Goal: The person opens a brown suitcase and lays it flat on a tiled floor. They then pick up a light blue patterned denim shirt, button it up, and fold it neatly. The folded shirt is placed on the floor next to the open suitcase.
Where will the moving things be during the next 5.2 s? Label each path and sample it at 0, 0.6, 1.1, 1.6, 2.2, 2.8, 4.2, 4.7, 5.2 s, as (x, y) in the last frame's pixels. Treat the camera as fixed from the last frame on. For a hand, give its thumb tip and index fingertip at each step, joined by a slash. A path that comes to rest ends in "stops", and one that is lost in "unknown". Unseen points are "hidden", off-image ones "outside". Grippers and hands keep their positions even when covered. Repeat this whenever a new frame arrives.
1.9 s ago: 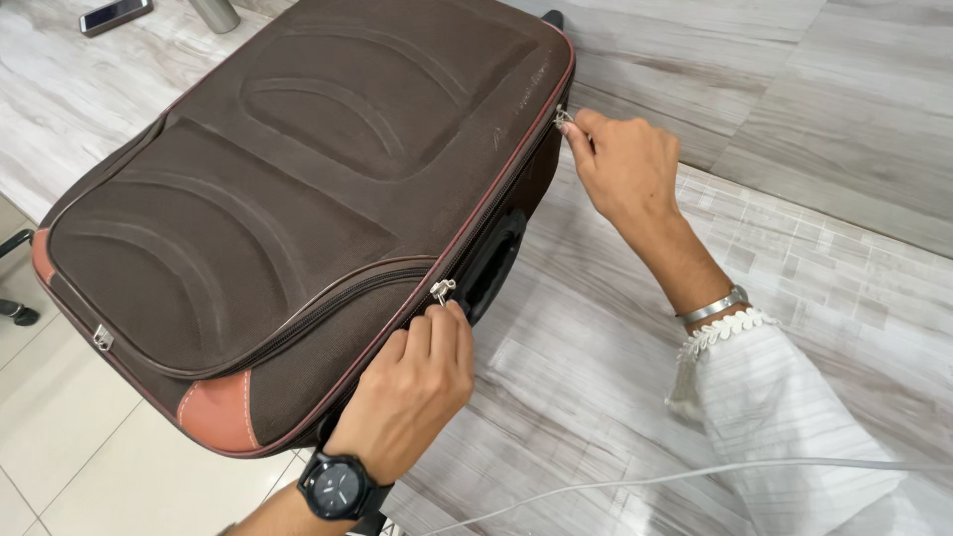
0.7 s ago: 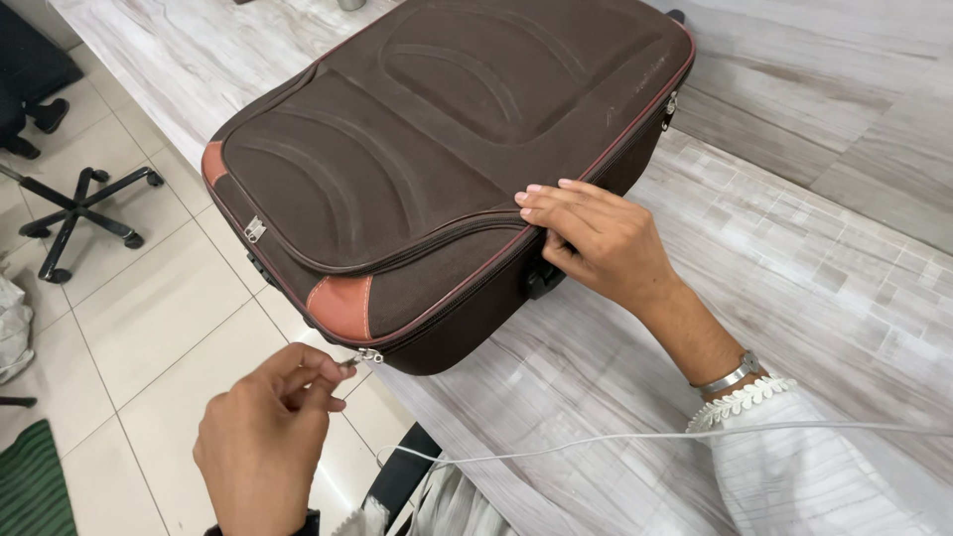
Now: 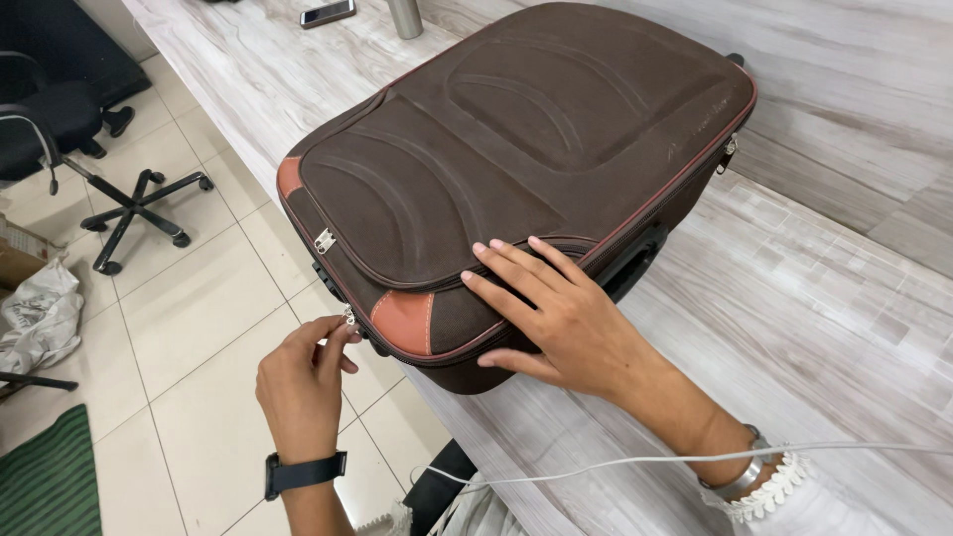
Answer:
brown suitcase: (509, 186) (514, 179) (510, 179) (505, 184) (475, 183) (510, 182) (489, 178) stops
left hand: (342, 326)/(346, 326) (282, 216)/(294, 226) (274, 165)/(278, 162) (384, 105)/(383, 89) (686, 159)/(698, 149) (715, 158)/(730, 152) (612, 26)/(600, 22) (530, 12)/(513, 5) (537, 3)/(525, 7)
right hand: (478, 364)/(470, 278) (480, 350)/(471, 283) (477, 349)/(474, 284) (484, 346)/(475, 285) (677, 258)/(702, 229) (638, 265)/(671, 221) (650, 267)/(651, 262) stops

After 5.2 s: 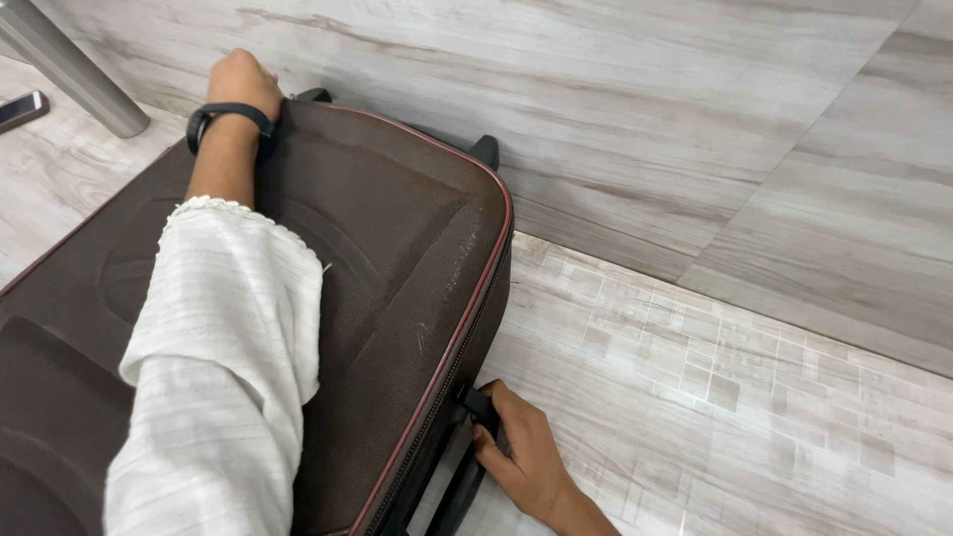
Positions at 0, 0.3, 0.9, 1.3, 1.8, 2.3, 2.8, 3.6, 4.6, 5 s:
brown suitcase: (253, 357) (217, 428) outside outside outside outside (141, 520) (117, 506) (160, 476) (632, 428)
left hand: (271, 77)/(259, 82) (345, 166)/(302, 123) outside/(348, 527) outside outside outside outside (27, 226)/outside (79, 230)/(47, 229) (526, 275)/(467, 200)
right hand: (480, 431)/(482, 425) (477, 435)/(480, 424) (473, 439)/(468, 428) (458, 441)/(456, 426) (462, 447)/(459, 424) (468, 447)/(463, 426) (471, 442)/(465, 427) (476, 440)/(468, 427) (479, 442)/(471, 429) (481, 451)/(481, 430)

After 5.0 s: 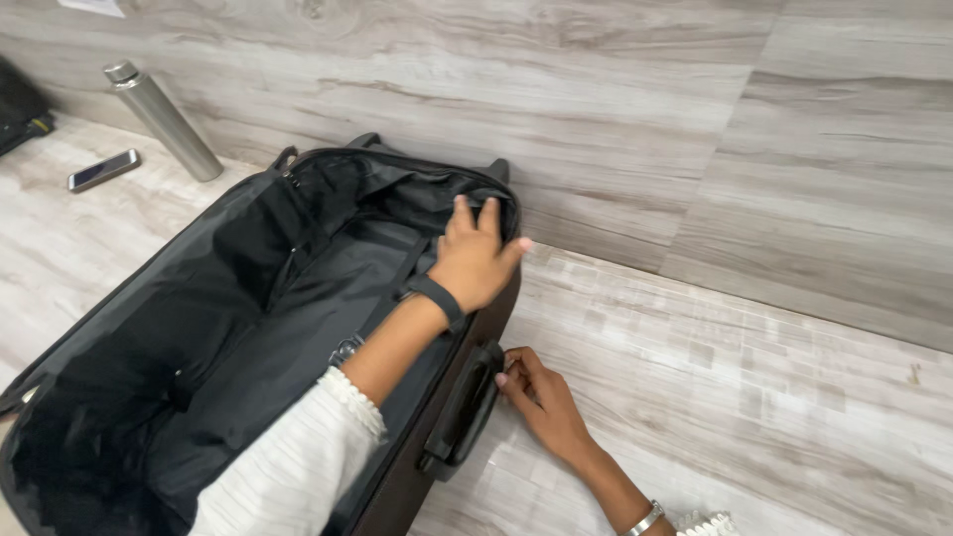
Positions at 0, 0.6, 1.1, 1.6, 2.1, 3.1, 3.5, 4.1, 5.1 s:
light blue patterned denim shirt: hidden hidden hidden hidden hidden outside outside (751, 459) outside
left hand: (528, 244)/(486, 197) (790, 479)/(757, 397) (933, 513)/(898, 431) (910, 501)/(876, 423) (923, 511)/(888, 433) (718, 409)/(679, 328) (744, 408)/(754, 381) (716, 300)/(732, 287) (893, 496)/(912, 400)
right hand: (498, 371)/(498, 364) (815, 441)/(816, 430) outside outside outside outside outside/(950, 488) (755, 529)/outside outside

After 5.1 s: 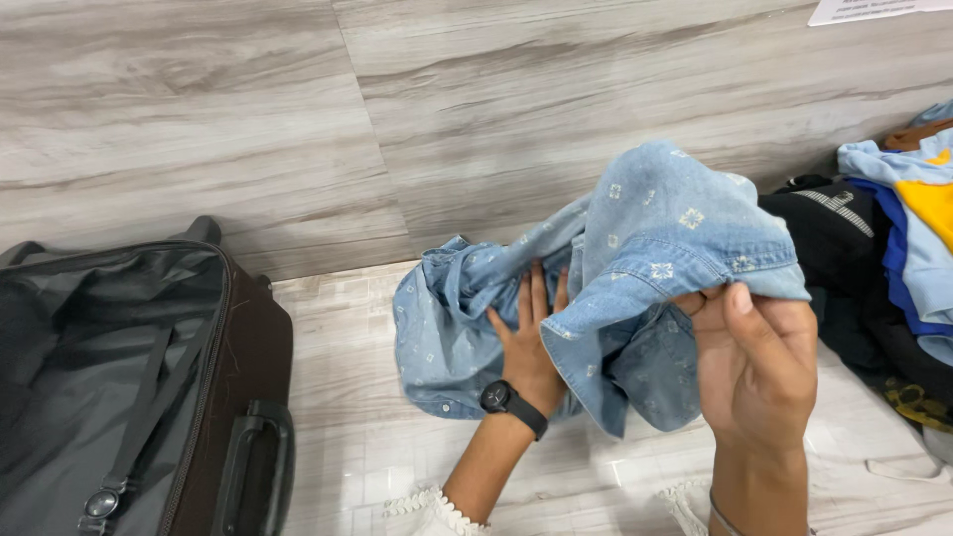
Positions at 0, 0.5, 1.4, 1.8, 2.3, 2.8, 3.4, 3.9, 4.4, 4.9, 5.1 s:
light blue patterned denim shirt: (588, 305) (572, 316) (539, 390) (575, 425) (561, 426) (541, 419) (548, 414) (569, 422) (595, 411) (612, 403) (600, 389)
left hand: (587, 339)/(564, 270) (379, 268)/(387, 278) (351, 306)/(378, 297) (471, 331)/(454, 288) (490, 343)/(484, 347) (385, 286)/(386, 303) (404, 300)/(389, 297) (454, 317)/(459, 314) (501, 376)/(491, 319) (488, 327)/(482, 321) (397, 291)/(384, 280)
right hand: (732, 287)/(708, 239) (697, 324)/(720, 312) (767, 271)/(767, 253) (680, 296)/(686, 310) (686, 265)/(672, 326) (600, 340)/(622, 321) (659, 316)/(646, 265) (696, 289)/(699, 264) (759, 231)/(762, 234) (855, 230)/(857, 229) (857, 237)/(865, 232)

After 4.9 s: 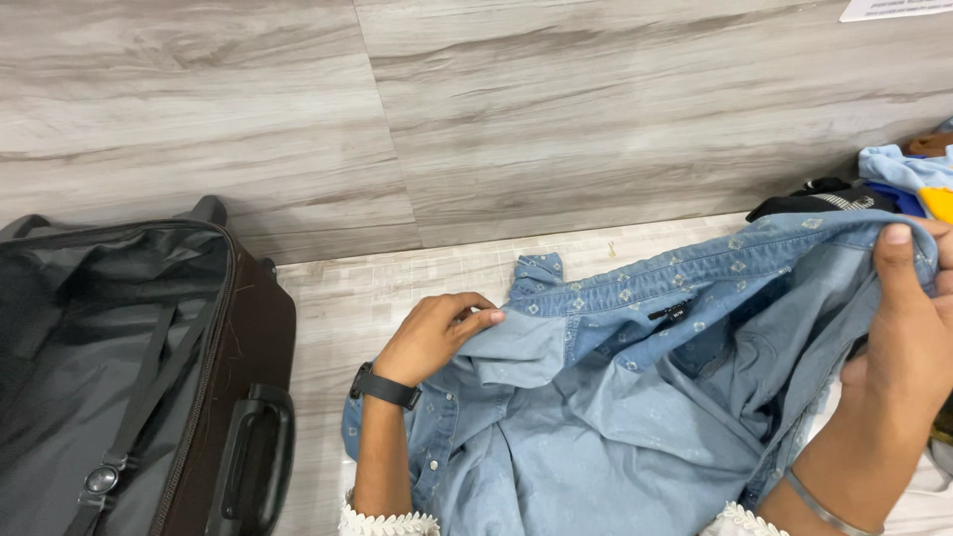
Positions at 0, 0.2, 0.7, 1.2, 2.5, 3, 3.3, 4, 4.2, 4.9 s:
light blue patterned denim shirt: (625, 395) (617, 379) (585, 382) (572, 383) (535, 351) (544, 365) (545, 368) (549, 373) (550, 373) (561, 372)
left hand: (501, 312)/(495, 306) (413, 270)/(401, 258) (389, 290)/(388, 254) (364, 290)/(364, 274) (596, 331)/(587, 309) (585, 323)/(575, 303) (586, 345)/(577, 321) (593, 339)/(584, 316) (588, 343)/(582, 322) (507, 322)/(494, 318)
right hand: (892, 230)/(893, 229) (894, 237)/(902, 233) (822, 230)/(846, 221) (742, 262)/(742, 253) (612, 323)/(613, 311) (597, 361)/(603, 323) (600, 365)/(604, 338) (608, 368)/(612, 346) (598, 372)/(605, 347) (621, 338)/(624, 259)

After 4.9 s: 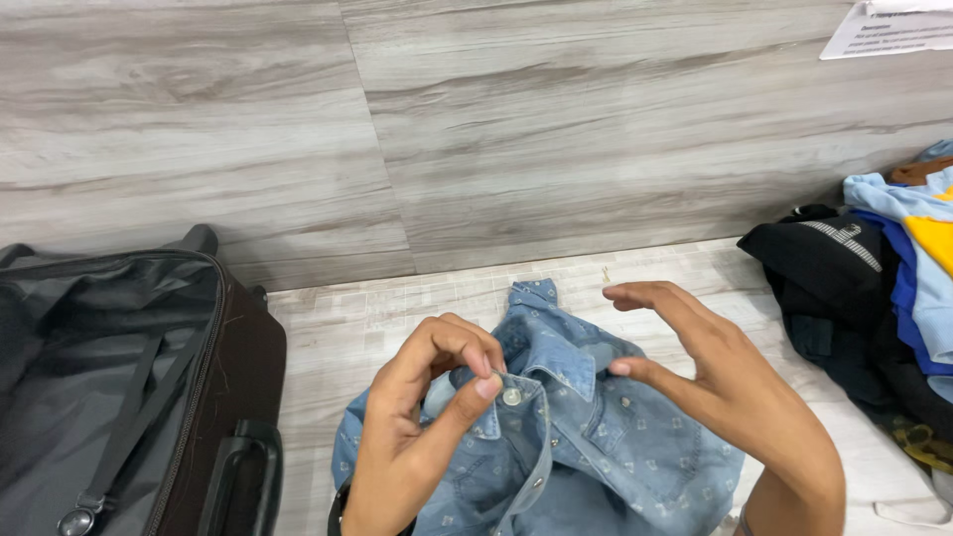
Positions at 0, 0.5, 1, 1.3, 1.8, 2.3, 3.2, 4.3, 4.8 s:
light blue patterned denim shirt: (551, 432) (546, 432) (601, 422) (595, 445) (586, 453) (620, 420) (580, 485) (605, 462) (604, 468)
left hand: (496, 379)/(483, 376) (571, 393)/(562, 353) (551, 424)/(527, 349) (552, 400)/(572, 329) (432, 304)/(453, 276) (485, 364)/(483, 281) (556, 509)/(537, 483) (506, 535)/(459, 490) (444, 478)/(434, 449)
right hand: (613, 386)/(613, 304) (627, 378)/(606, 357) (811, 289)/(791, 265) (753, 359)/(721, 315) (814, 406)/(775, 317) outside (674, 411)/(658, 389) (693, 409)/(714, 364) (760, 420)/(766, 420)

